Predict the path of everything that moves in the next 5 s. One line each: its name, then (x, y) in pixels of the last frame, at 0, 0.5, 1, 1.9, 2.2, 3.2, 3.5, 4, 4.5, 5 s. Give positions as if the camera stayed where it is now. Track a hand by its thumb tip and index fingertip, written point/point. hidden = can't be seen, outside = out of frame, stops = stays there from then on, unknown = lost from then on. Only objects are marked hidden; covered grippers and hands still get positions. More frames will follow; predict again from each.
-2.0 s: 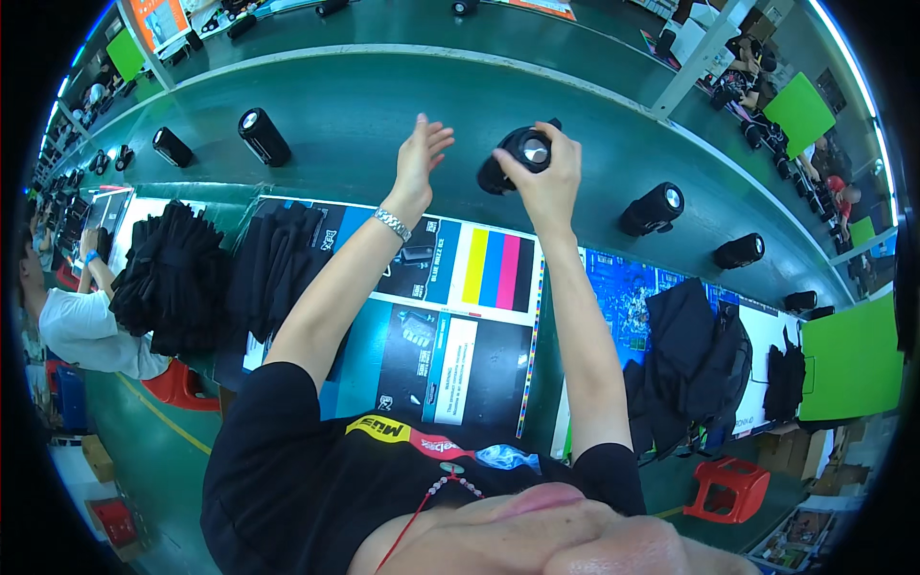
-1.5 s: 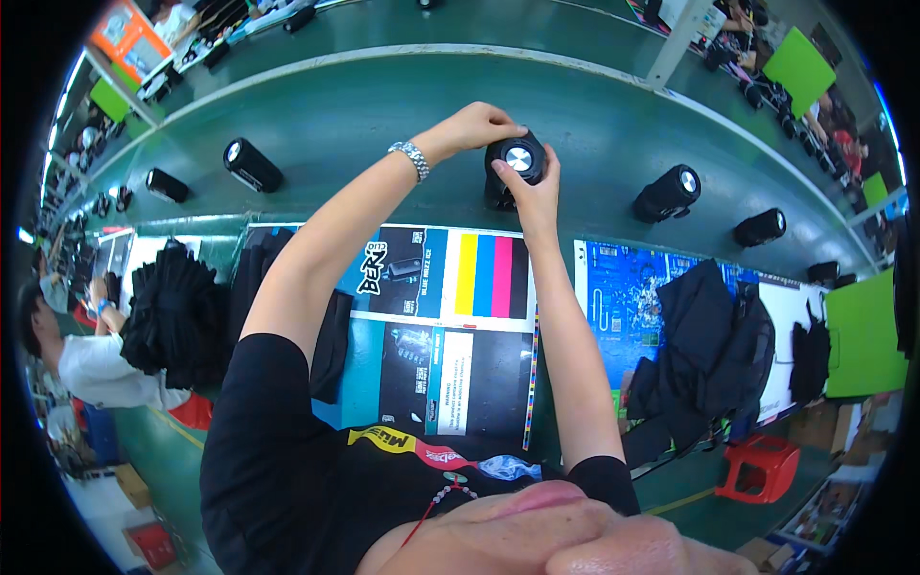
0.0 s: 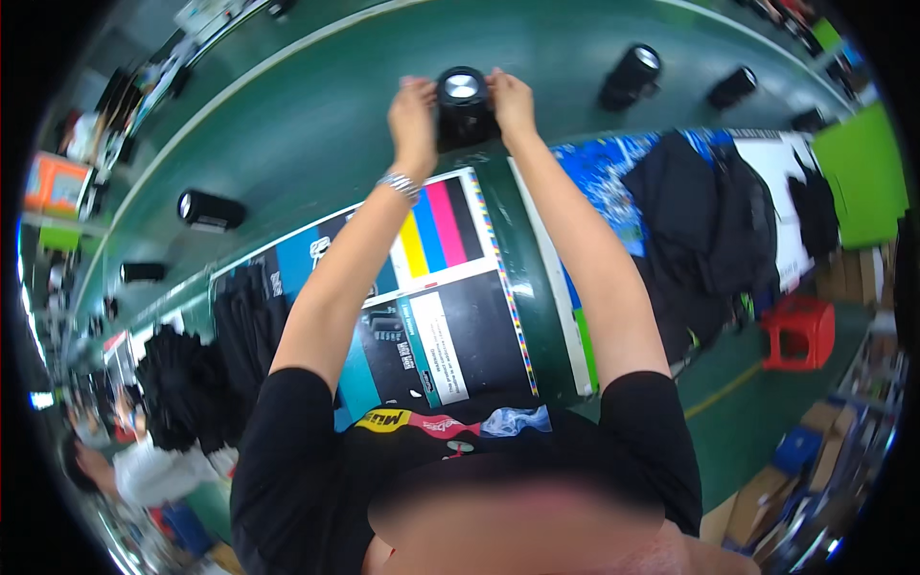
black cylindrical speaker: (463, 106) (661, 90) stops
black fabric sleeve: hidden (674, 185) (449, 256) (466, 274) (452, 284) stops
black fabric sleeve: hidden hidden (447, 223) (407, 238) (409, 266) (434, 258) (404, 254) (433, 268) (399, 274) (409, 332)
black fabric sleeve: hidden hidden hidden hidden hidden hidden hidden (467, 236) (455, 218) (438, 248)
left hand: (406, 75)/(432, 81) (309, 195)/(339, 177) (409, 251)/(421, 236) (381, 245)/(375, 232) (396, 254)/(386, 256) (401, 270)/(395, 261) (359, 264)/(358, 250) (403, 255)/(405, 257) (340, 271)/(358, 271) (374, 327)/(387, 323)
right hand: (504, 68)/(491, 79) (690, 183)/(705, 176) (488, 207)/(472, 181) (484, 247)/(498, 236) (423, 271)/(427, 267) (422, 275)/(428, 252) (415, 256)/(427, 238) (439, 246)/(436, 236) (429, 219)/(420, 220) (409, 264)/(402, 269)

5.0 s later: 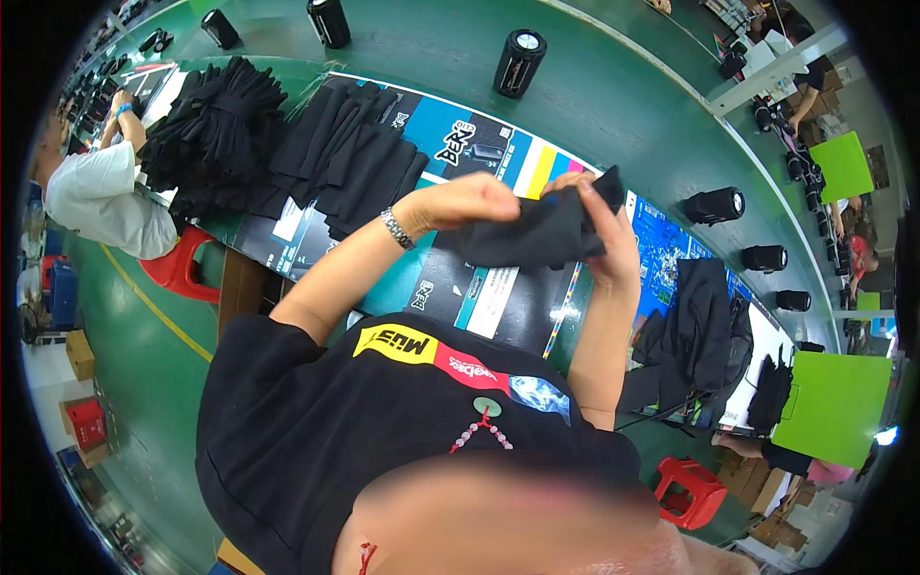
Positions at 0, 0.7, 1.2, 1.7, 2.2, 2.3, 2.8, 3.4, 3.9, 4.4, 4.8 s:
black cylindrical speaker: (519, 63) (519, 63) (519, 63) (575, 60) (591, 87) (592, 92) (592, 100) (603, 73) (606, 98) (611, 115) (607, 122)
black fabric sleeve: (525, 234) (549, 151) (554, 50) (564, 78) (578, 103) (578, 109) (572, 110) (587, 75) (608, 82) (628, 94) (623, 103)
black fabric sleeve: (605, 194) (617, 152) (566, 112) (580, 142) (594, 169) (590, 172) (581, 163) (569, 151) (597, 161) (616, 161) (647, 164)
left hand: (503, 209)/(505, 217) (528, 117)/(534, 125) (536, 44)/(539, 46) (566, 43)/(571, 61) (569, 85)/(564, 90) (564, 92)/(558, 89) (568, 87)/(560, 83) (574, 53)/(566, 55) (611, 63)/(614, 60) (635, 82)/(633, 78) (620, 45)/(627, 62)
right hand: (577, 188)/(562, 188) (589, 146)/(585, 141) (584, 58)/(587, 62) (587, 88)/(582, 99) (598, 108)/(595, 119) (594, 112)/(591, 122) (590, 125)/(594, 132) (610, 91)/(592, 102) (587, 113)/(605, 101) (615, 108)/(624, 106) (666, 119)/(660, 117)

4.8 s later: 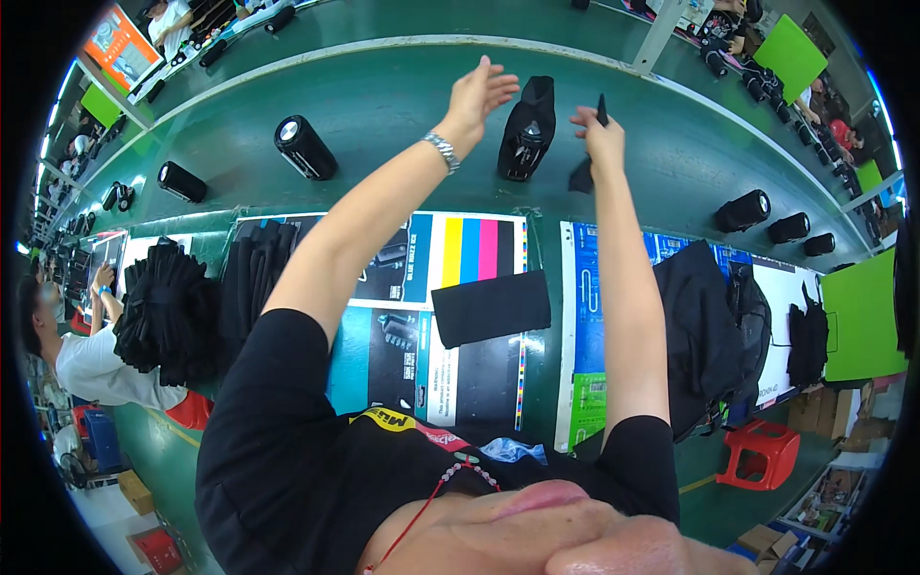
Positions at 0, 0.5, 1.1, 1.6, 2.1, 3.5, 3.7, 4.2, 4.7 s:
black cylindrical speaker: (523, 144) (544, 147) (597, 245) stops
black fabric sleeve: (532, 115) (543, 154) hidden hidden hidden hidden hidden hidden hidden
black fabric sleeve: (584, 170) (572, 120) (603, 191) (448, 186) (407, 217) (631, 286) (605, 269) (588, 271) (573, 286)
black fabric sleeve: hidden hidden hidden hidden hidden (310, 326) (310, 326) (312, 322) (399, 302)
left hand: (492, 58)/(512, 70) (514, 100)/(544, 121) (510, 120)/(519, 128) (431, 224)/(413, 198) (385, 221)/(384, 210) (478, 328)/(480, 307) (475, 329)/(477, 310) (329, 293)/(319, 289) (363, 256)/(379, 254)
right hand: (583, 110)/(578, 110) (558, 112)/(550, 120) (657, 149)/(608, 144) (499, 140)/(431, 161) (408, 223)/(393, 212) (633, 286)/(641, 294) (613, 278)/(621, 280) (606, 279)/(613, 278) (441, 281)/(427, 266)

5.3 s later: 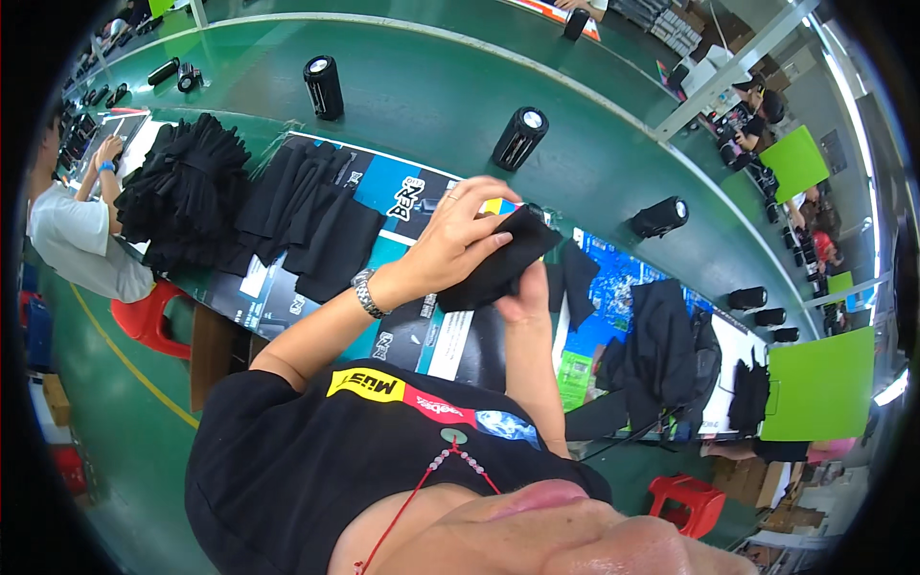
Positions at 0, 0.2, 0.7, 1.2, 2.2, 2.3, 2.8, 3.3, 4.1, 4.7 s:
black cylindrical speaker: (519, 138) (519, 138) (519, 138) (519, 138) (588, 155) (589, 154) (631, 164) (619, 139) (606, 139) (626, 160)
black fabric sleeve: (500, 256) (504, 243) (551, 157) (558, 141) (566, 176) (566, 174) (592, 180) (580, 146) (586, 144) (595, 159)
black fabric sleeve: (486, 280) (493, 275) (544, 202) (555, 199) hidden hidden (620, 241) (542, 196) (567, 215) (591, 226)
left hand: (501, 229)/(509, 214) (503, 218)/(511, 198) (534, 131)/(539, 135) (547, 121)/(544, 134) (553, 156)/(547, 153) (556, 157)/(553, 152) (599, 162)/(592, 140) (548, 143)/(540, 124) (588, 134)/(582, 128) (604, 151)/(601, 142)
right hand: (525, 232)/(502, 223) (516, 233)/(504, 218) (579, 149)/(577, 148) (579, 144)/(573, 149) (576, 182)/(577, 178) (580, 185)/(579, 179) (595, 186)/(591, 186) (583, 141)/(577, 144) (562, 160)/(581, 156) (577, 195)/(594, 182)

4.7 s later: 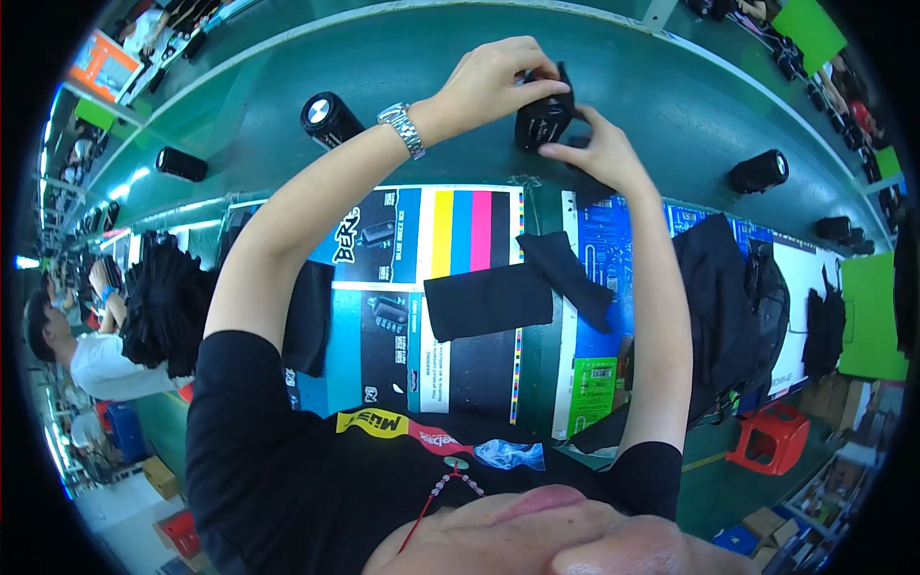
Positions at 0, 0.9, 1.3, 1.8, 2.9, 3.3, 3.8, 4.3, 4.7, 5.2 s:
black cylindrical speaker: (543, 118) (572, 109) (579, 145) stops
black cylindrical speaker: (331, 121) (331, 121) (331, 121) (331, 121) (331, 121) (331, 121) (495, 126) (506, 123) (506, 125) (485, 107)
black fabric sleeve: (546, 101) (582, 121) hidden hidden hidden hidden hidden hidden hidden hidden
black fabric sleeve: (586, 180) (648, 174) (675, 172) (472, 157) (447, 89) (470, 92) (500, 102) (503, 125) (504, 130) (486, 108)
left hand: (559, 82)/(552, 69) (553, 74)/(577, 95) (558, 78)/(567, 87) (429, 111)/(431, 98) (411, 68)/(417, 63) (438, 79)/(442, 82) (496, 64)/(500, 77) (492, 102)/(492, 101) (475, 72)/(488, 70) (464, 68)/(458, 68)
right hand: (552, 148)/(577, 118) (602, 96)/(592, 96) (740, 143)/(690, 117) (556, 128)/(484, 110) (474, 62)/(473, 63) (501, 89)/(492, 86) (522, 94)/(522, 98) (531, 131)/(530, 128) (533, 137)/(536, 137) (527, 108)/(523, 135)

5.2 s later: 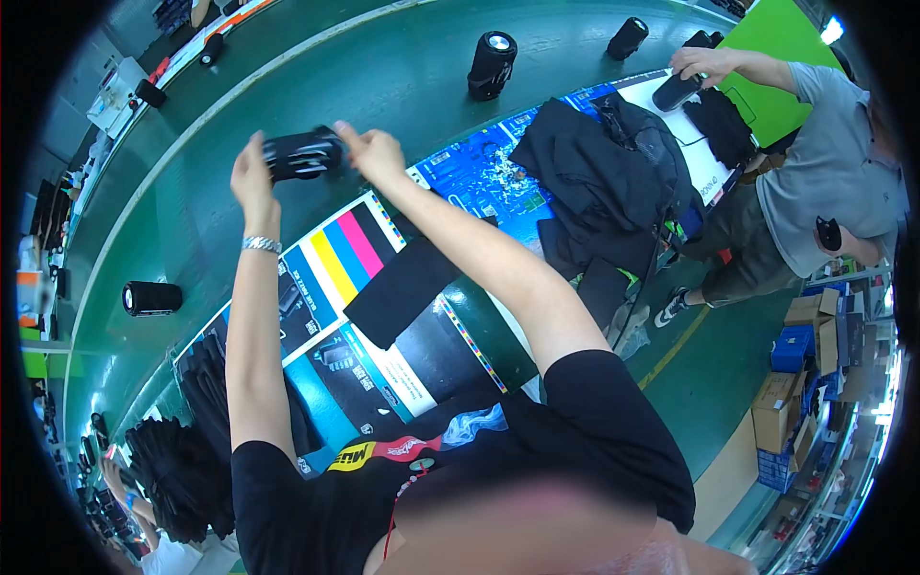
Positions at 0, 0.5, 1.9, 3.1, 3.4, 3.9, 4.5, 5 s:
black cylindrical speaker: (303, 154) (224, 192) (305, 155) stops
black fabric sleeve: (404, 289) (404, 289) (404, 289) (395, 284) (336, 311) (315, 313) (338, 287) (307, 298)
black fabric sleeve: (306, 154) (271, 137) (320, 106) hidden hidden hidden hidden hidden
left hand: (272, 135)/(269, 138) (231, 163)/(237, 150) (263, 86)/(293, 78) (376, 275)/(367, 271) (307, 287)/(318, 282) (301, 295)/(311, 286) (327, 300)/(299, 270) (344, 309)/(332, 287)
right hand: (336, 132)/(350, 154) (285, 178)/(297, 128) (367, 38)/(333, 70) (400, 135)/(392, 146) (377, 249)/(373, 239) (340, 304)/(325, 285) (365, 273)/(369, 267) (353, 305)/(352, 293)

